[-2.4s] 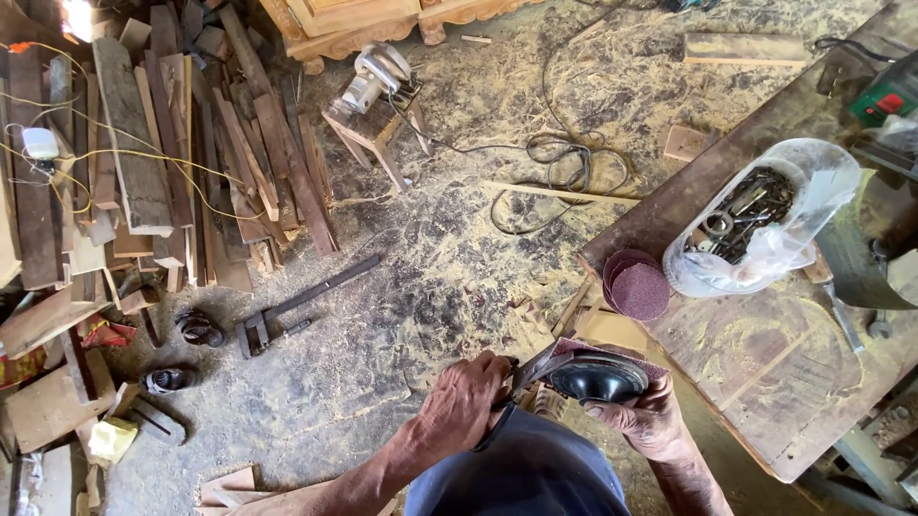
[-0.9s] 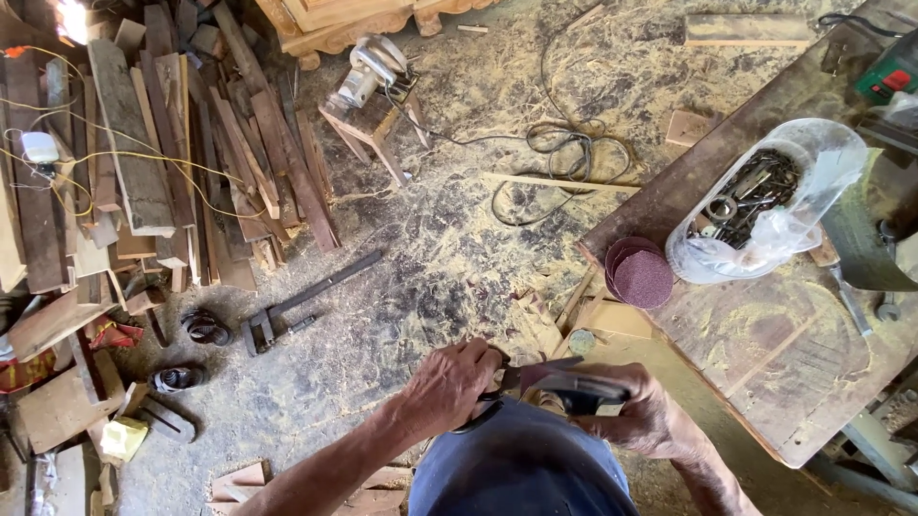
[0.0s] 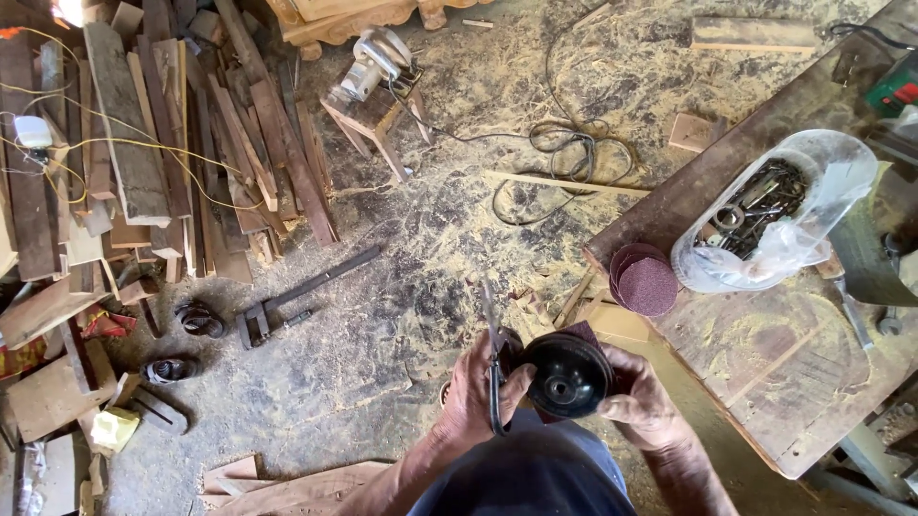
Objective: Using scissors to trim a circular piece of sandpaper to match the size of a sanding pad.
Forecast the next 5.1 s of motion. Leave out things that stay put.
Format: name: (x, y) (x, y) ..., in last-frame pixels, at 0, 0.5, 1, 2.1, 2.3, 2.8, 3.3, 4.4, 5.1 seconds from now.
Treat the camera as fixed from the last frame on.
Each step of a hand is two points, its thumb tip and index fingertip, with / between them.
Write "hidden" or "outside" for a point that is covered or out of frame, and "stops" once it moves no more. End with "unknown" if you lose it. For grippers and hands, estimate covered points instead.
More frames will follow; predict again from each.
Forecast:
black-handled scissors: (495, 351) (523, 368) (514, 366) (508, 373) (505, 377) (509, 376) (485, 343) (519, 362) (508, 363)
black round sanding pad with sandpaper: (565, 374) (588, 361) (588, 375) (571, 386) (572, 387) (574, 389) (568, 359) (594, 368) (582, 376)
left hand: (533, 365)/(513, 348) (531, 369)/(524, 353) (508, 377)/(500, 357) (485, 362)/(488, 357) (483, 362)/(486, 361) (477, 377)/(490, 366) (535, 348)/(520, 339) (512, 375)/(503, 349) (503, 362)/(498, 355)
right hand: (602, 413)/(586, 349) (574, 389)/(582, 340) (575, 409)/(574, 351) (559, 412)/(532, 376) (556, 417)/(537, 381) (560, 417)/(534, 387) (612, 409)/(592, 338) (588, 403)/(588, 348) (574, 405)/(554, 359)

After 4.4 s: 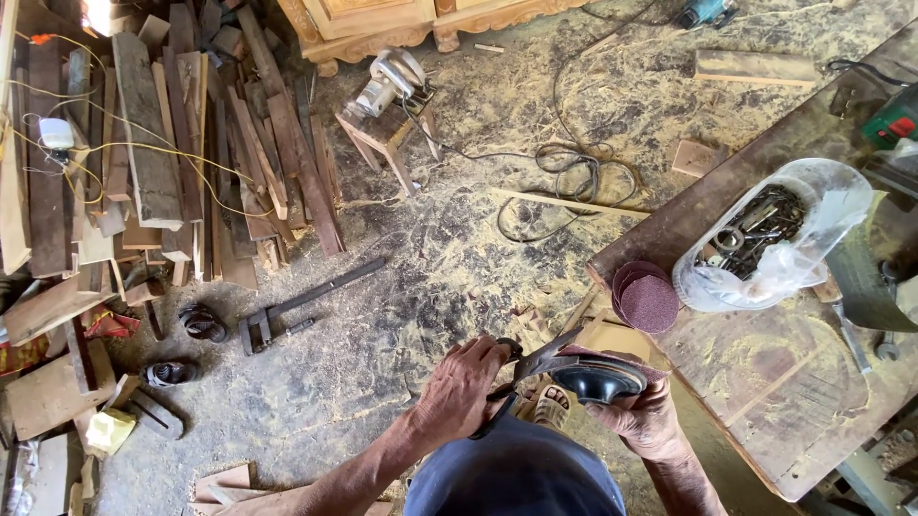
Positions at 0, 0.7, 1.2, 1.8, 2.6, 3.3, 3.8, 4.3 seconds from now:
black-handled scissors: (522, 370) (512, 370) (506, 372) (505, 380) (521, 366) (522, 365) (510, 371) (513, 365)
black round sanding pad with sandpaper: (595, 377) (583, 382) (582, 379) (570, 387) (559, 379) (591, 357) (584, 366) (582, 371)
left hand: (515, 383)/(506, 357) (507, 369)/(502, 362) (493, 366)/(489, 363) (481, 369)/(484, 370) (536, 380)/(528, 365) (491, 374)/(512, 348) (500, 373)/(503, 367) (506, 364)/(501, 359)
right hand: (588, 411)/(590, 357) (576, 410)/(556, 366) (565, 406)/(549, 367) (561, 411)/(543, 390) (551, 406)/(546, 368) (583, 387)/(606, 339) (578, 398)/(586, 349) (578, 405)/(583, 353)

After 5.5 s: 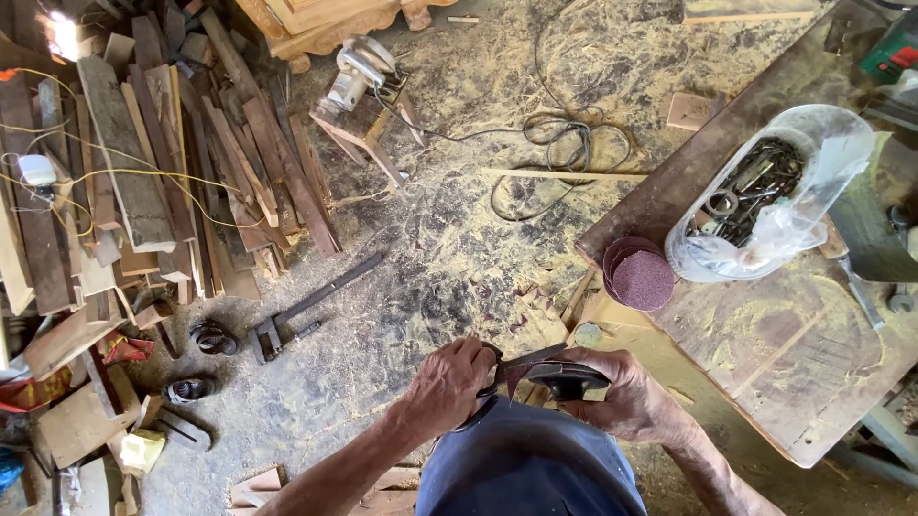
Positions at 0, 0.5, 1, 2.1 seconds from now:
black-handled scissors: (502, 373) (531, 352) (603, 370) (640, 346)
black round sanding pad with sandpaper: (565, 378) (619, 376) (708, 381) (776, 381)
left hand: (470, 368)/(486, 365) (514, 360)/(520, 346) (564, 370)/(581, 359) (619, 355)/(628, 344)
right hand: (555, 404)/(539, 370) (602, 402)/(580, 369) (694, 402)/(671, 368) (772, 403)/(758, 359)

